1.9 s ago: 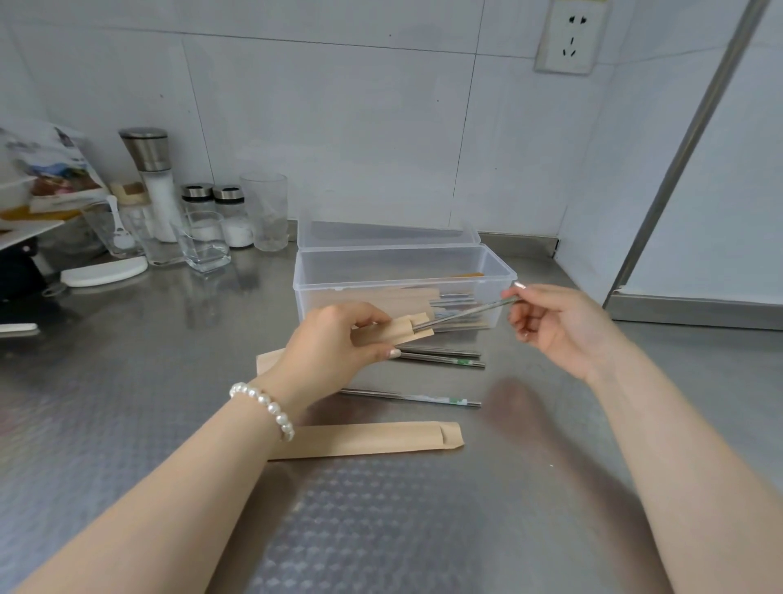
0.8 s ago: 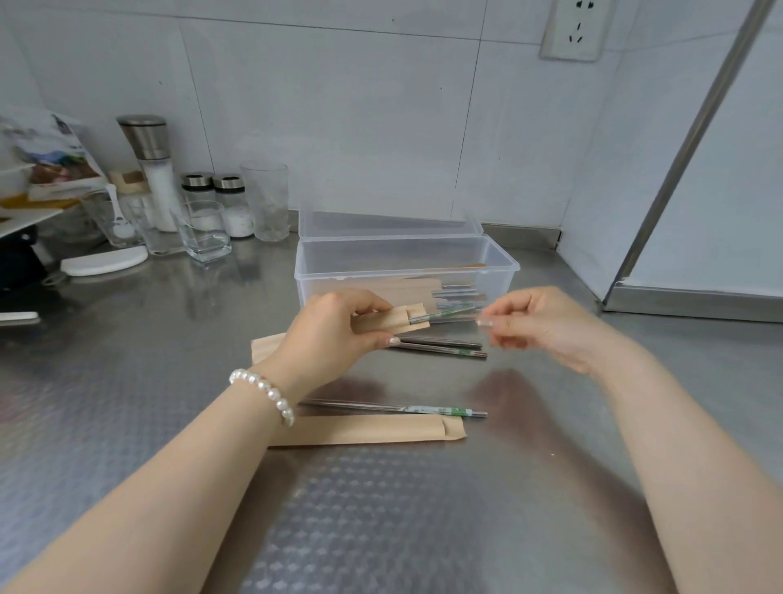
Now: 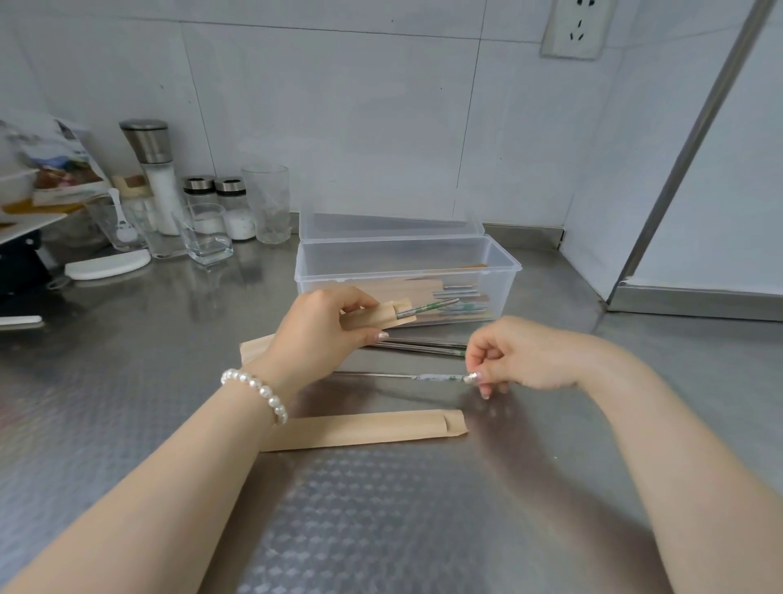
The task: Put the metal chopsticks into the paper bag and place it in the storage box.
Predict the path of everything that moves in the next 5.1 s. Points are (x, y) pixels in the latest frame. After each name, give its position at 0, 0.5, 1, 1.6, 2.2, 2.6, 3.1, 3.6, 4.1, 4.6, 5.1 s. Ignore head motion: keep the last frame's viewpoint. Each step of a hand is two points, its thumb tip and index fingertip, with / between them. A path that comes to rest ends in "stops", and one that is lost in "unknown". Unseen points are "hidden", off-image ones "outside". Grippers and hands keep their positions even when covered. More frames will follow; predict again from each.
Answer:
brown paper chopstick sleeve: (333, 331) (330, 330) (334, 332) (345, 338) (345, 338) (359, 326) (414, 210) (363, 267) (371, 289) hidden hidden
brown paper chopstick sleeve: (361, 429) (361, 429) (361, 429) (361, 429) (361, 429) (361, 429) (361, 429) (361, 429) (361, 429) (367, 429) (372, 388)
metal chopstick with green pattern: (411, 312) (412, 312) (421, 318) (428, 330) (429, 328) (440, 312) (508, 222) (440, 254) hidden hidden hidden
metal chopstick with green pattern: (385, 375) (494, 278) (477, 294) (429, 323) (429, 320) (434, 300) (501, 204) (429, 239) hidden hidden hidden
left hand: (384, 331)/(376, 302) (381, 329)/(375, 301) (388, 335)/(382, 305) (398, 345)/(395, 315) (399, 343)/(396, 314) (401, 315)/(385, 291) (305, 264)/(308, 250) (301, 264)/(316, 241) (320, 255)/(311, 232) (417, 452)/(418, 409) (413, 375)/(409, 367)
right hand: (467, 380)/(474, 383) (599, 233)/(584, 247) (575, 246)/(561, 261) (463, 315)/(455, 319) (458, 305)/(447, 310) (474, 292)/(465, 296) (542, 204)/(537, 214) (463, 228)/(468, 244) (497, 186)/(500, 230) (430, 320)/(439, 321) (425, 369)/(422, 362)

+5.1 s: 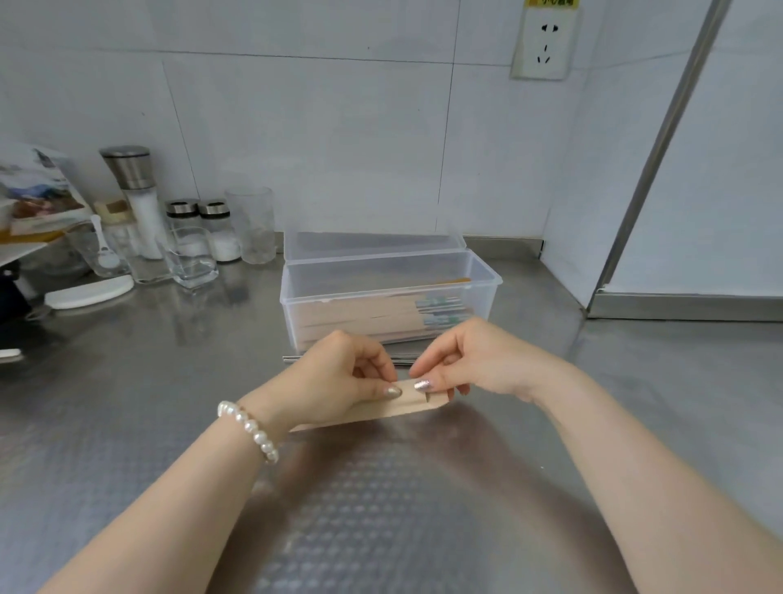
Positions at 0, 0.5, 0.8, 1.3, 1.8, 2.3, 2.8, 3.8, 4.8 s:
brown paper chopstick sleeve: (361, 407) (349, 364) (342, 360) (324, 363) stops
metal chopstick with green pattern: (399, 364) (398, 365) (398, 365) (398, 366) (407, 340) (461, 294) (482, 321) (414, 351) (409, 355)
plain metal chopstick: (399, 359) (399, 359) (399, 359) (399, 359) (399, 359) (399, 359) (399, 359) (399, 359) (402, 336)
left hand: (400, 392)/(396, 384) (415, 385)/(412, 349) (404, 373)/(398, 340) (387, 370)/(381, 344) (394, 371)/(386, 346) (387, 363)/(375, 339) (392, 370)/(373, 343) (397, 374)/(383, 346) (389, 376)/(376, 345)
right hand: (412, 386)/(409, 379) (427, 371)/(416, 360) (437, 350)/(436, 348) (454, 372)/(460, 365) (478, 316)/(476, 315) (550, 274)/(545, 268) (571, 279)/(565, 270) (452, 352)/(444, 343) (475, 304)/(478, 323)

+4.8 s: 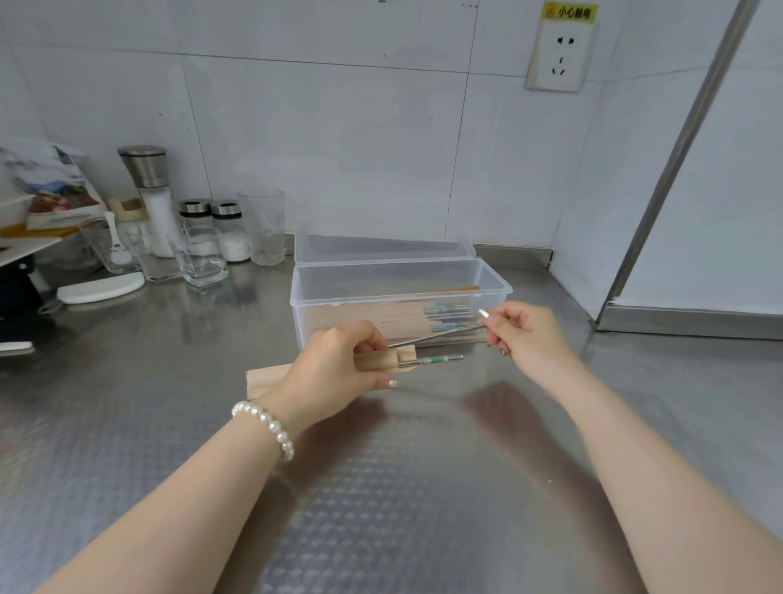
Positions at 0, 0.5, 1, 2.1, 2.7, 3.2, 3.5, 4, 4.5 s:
brown paper chopstick sleeve: (334, 370) (332, 370) (327, 373) (334, 377) (390, 332) (385, 334) (465, 263) (410, 301) (398, 353)
metal chopstick with green pattern: (416, 361) (414, 363) (417, 359) (422, 361) (482, 322) (474, 318) (545, 292) (502, 284) (470, 340)
plain metal chopstick: (410, 342) (494, 324) (494, 327) (417, 357) (485, 313) (482, 299) (569, 271) (540, 260) (500, 347)
clear plastic storage box with hinged lid: (398, 295) (398, 295) (398, 295) (398, 295) (398, 295) (398, 295) (398, 295) (405, 313) (417, 330)
left hand: (396, 382)/(385, 351) (394, 385)/(384, 354) (395, 384)/(383, 352) (405, 387)/(394, 355) (309, 262)/(340, 306) (290, 262)/(344, 299) (342, 301)/(351, 295) (335, 325)/(345, 323) (346, 356)/(362, 349)
right hand: (484, 312)/(487, 331) (603, 270)/(581, 296) (603, 269)/(580, 295) (446, 332)/(443, 347) (506, 297)/(498, 311) (502, 293)/(486, 304) (576, 285)/(566, 289) (551, 251)/(526, 266) (522, 300)/(506, 312)

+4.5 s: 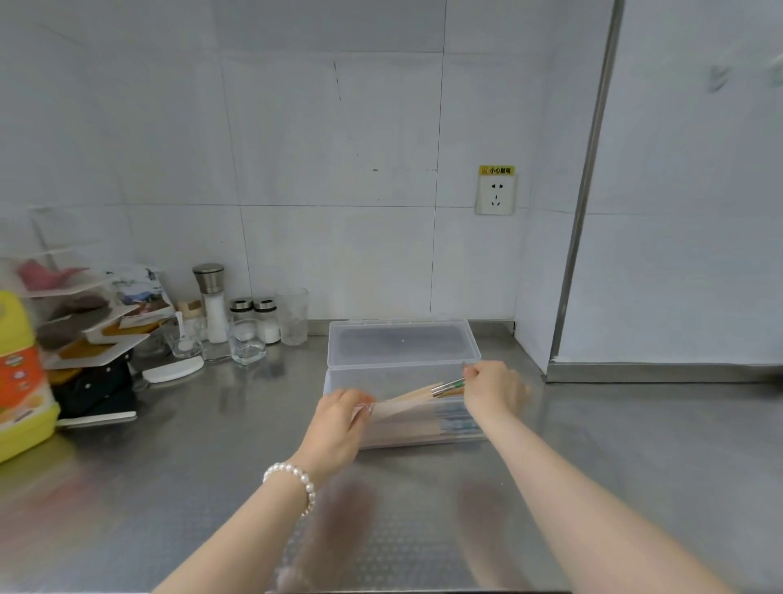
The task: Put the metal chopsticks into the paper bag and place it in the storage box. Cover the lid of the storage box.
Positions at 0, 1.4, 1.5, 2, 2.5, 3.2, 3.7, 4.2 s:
clear plastic storage box with hinged lid: (410, 387) (408, 392) (407, 391) (407, 399) (409, 408) (400, 397) stops
left hand: (364, 405)/(374, 401) (325, 332)/(338, 355) (317, 332)/(350, 357) (337, 346)/(341, 361) (356, 397)/(333, 386) (352, 387)/(330, 366) (381, 408)/(384, 376) (377, 406)/(382, 376)
right hand: (475, 363)/(468, 372) (490, 329)/(470, 357) (501, 331)/(466, 355) (476, 347)/(474, 358) (466, 395)/(481, 389) (457, 380)/(469, 367) (448, 403)/(443, 376) (440, 412)/(439, 374)

